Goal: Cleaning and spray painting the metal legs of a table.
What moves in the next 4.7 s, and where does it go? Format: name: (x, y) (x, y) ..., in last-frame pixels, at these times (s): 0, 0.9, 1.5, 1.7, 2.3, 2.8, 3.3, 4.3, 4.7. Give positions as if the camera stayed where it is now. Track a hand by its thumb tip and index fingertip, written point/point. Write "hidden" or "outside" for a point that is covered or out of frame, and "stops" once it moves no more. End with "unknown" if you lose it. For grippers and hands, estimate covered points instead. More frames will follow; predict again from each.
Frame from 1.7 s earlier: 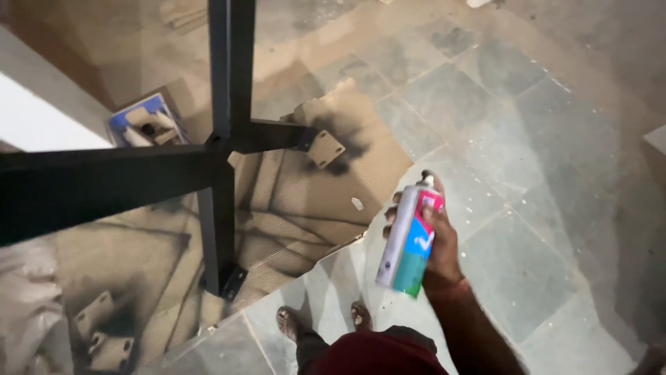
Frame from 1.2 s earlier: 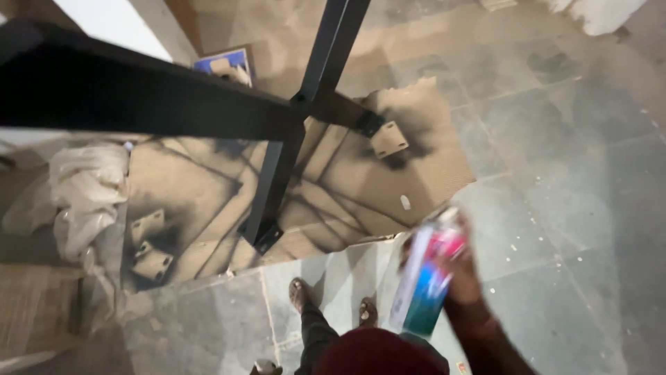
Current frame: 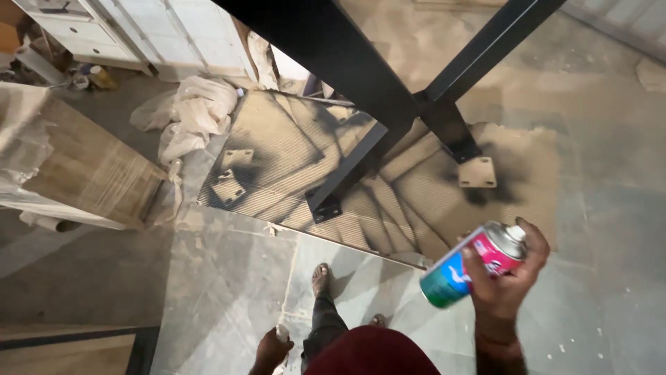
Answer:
spray paint can: (471, 267) (442, 210) (400, 206) (419, 180) (449, 219) (372, 262) (437, 223) (400, 202) (436, 244)
small whitish rag: (282, 334) (285, 352) (284, 337) (285, 344) (278, 334) (278, 342) (277, 345) (279, 351) (280, 340)
left hand: (294, 341)/(286, 333) (298, 356)/(289, 347) (298, 342)/(287, 334) (299, 351)/(287, 343) (291, 342)/(281, 335) (292, 348)/(282, 342) (291, 351)/(281, 343) (293, 356)/(285, 345) (293, 346)/(281, 338)
right hand: (473, 249)/(523, 223) (418, 198)/(457, 171) (352, 205)/(404, 188) (386, 179)/(430, 153) (428, 208)/(461, 184) (331, 270)/(370, 266) (414, 218)/(443, 196) (364, 206)/(398, 184) (417, 236)/(441, 211)

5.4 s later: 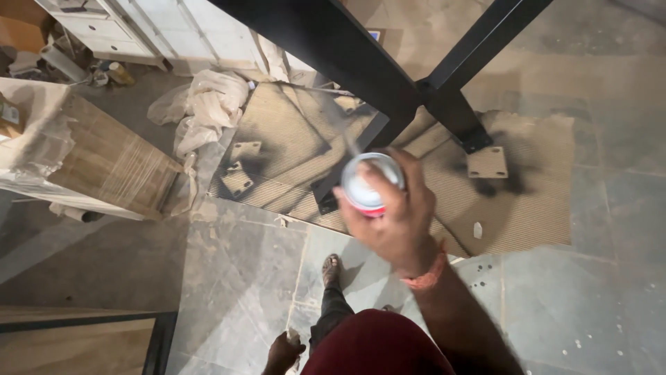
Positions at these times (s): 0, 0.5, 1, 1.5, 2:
spray paint can: (370, 185) (432, 225) (335, 212) (434, 221) (341, 203)
small whitish rag: (293, 337) (296, 327) (294, 333) (290, 326) (291, 324)
left hand: (305, 345)/(294, 337) (307, 335)/(295, 325) (307, 340)/(297, 331) (302, 332)/(292, 325) (305, 331)/(295, 324)
right hand: (337, 193)/(368, 170) (411, 219)/(435, 196) (297, 212)/(325, 200) (416, 216)/(440, 192) (297, 203)/(332, 197)

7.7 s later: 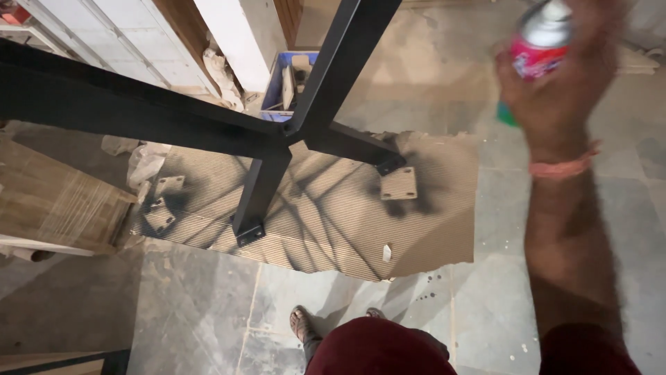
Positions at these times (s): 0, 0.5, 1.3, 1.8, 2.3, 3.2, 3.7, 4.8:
spray paint can: (535, 57) (419, 150) (378, 202) (399, 194) (374, 206) (263, 240) (265, 252) (256, 269)
right hand: (505, 61)/(554, 12) (410, 157)/(411, 125) (366, 208)/(370, 182) (371, 195)/(395, 173) (354, 212)/(369, 188) (258, 247)/(253, 226) (259, 257)/(260, 235) (254, 273)/(254, 251)

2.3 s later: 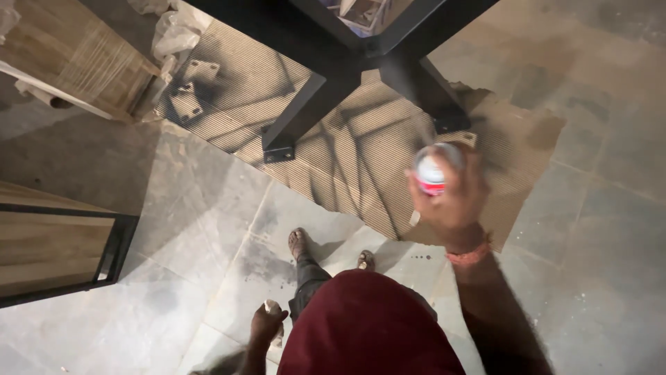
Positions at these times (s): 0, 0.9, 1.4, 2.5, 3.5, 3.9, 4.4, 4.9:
spray paint can: (435, 172) (296, 174) (296, 187) (284, 201) (298, 198) (295, 194) (327, 169) (279, 206)
small whitish rag: (272, 308) (208, 283) (185, 284) (188, 281) (190, 279) stops
left hand: (287, 311)/(274, 309) (221, 286)/(204, 280) (199, 288)/(188, 284) (200, 288)/(190, 284) (202, 286)/(193, 279) (201, 287)/(193, 284) (202, 286)/(194, 280) (205, 291)/(197, 284)
right hand: (407, 172)/(437, 151) (289, 180)/(289, 158) (288, 190)/(294, 168) (280, 204)/(285, 183) (292, 198)/(296, 178) (289, 195)/(295, 173) (316, 160)/(331, 147) (276, 210)/(279, 187)

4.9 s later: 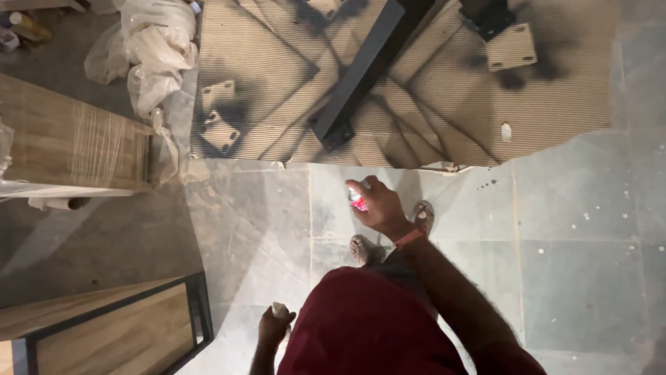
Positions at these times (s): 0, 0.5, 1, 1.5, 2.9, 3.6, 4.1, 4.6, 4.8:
spray paint can: (358, 198) (480, 142) (370, 189) (348, 202) (512, 128) (530, 133) (531, 131) (562, 139) (543, 129)
small whitish rag: (279, 310) (279, 311) (283, 310) (285, 306) (316, 298) (332, 278) (329, 290) (334, 281) (336, 284)
left hand: (294, 313)/(282, 310) (295, 313)/(282, 312) (297, 311)/(285, 310) (300, 308)/(286, 305) (333, 297)/(320, 300) (348, 280)/(338, 283) (346, 291)/(334, 292) (352, 282)/(341, 283) (352, 284)/(339, 286)
right hand: (355, 203)/(352, 178) (449, 130)/(493, 113) (360, 195)/(364, 169) (343, 207)/(341, 183) (501, 106)/(540, 86) (505, 126)/(548, 93) (523, 108)/(560, 91) (530, 136)/(579, 100) (527, 111)/(565, 84)

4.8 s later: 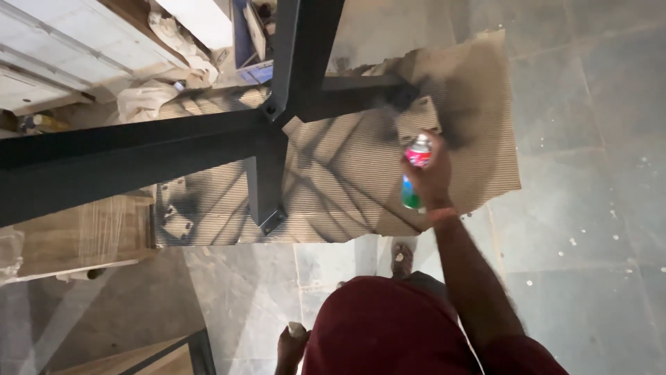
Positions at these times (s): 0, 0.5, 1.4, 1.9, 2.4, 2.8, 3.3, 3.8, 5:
spray paint can: (415, 172) (403, 165) (442, 141) (408, 136) (445, 116) (413, 115) (431, 107) (431, 91) (382, 56)
small whitish rag: (297, 330) (293, 329) (295, 338) (297, 330) (298, 334) (309, 326) (306, 302) (401, 318) (408, 315)
left hand: (311, 329)/(301, 331) (310, 330)/(300, 332) (310, 337)/(302, 340) (312, 329)/(305, 332) (310, 329)/(305, 336) (321, 328)/(314, 329) (323, 297)/(308, 302) (404, 305)/(399, 319) (417, 304)/(404, 316)
right hand: (399, 158)/(422, 131) (387, 151)/(413, 125) (428, 124)/(453, 99) (385, 131)/(403, 80) (424, 101)/(442, 72) (393, 109)/(407, 70) (411, 97)/(419, 64) (412, 87)/(419, 54) (358, 65)/(358, 12)

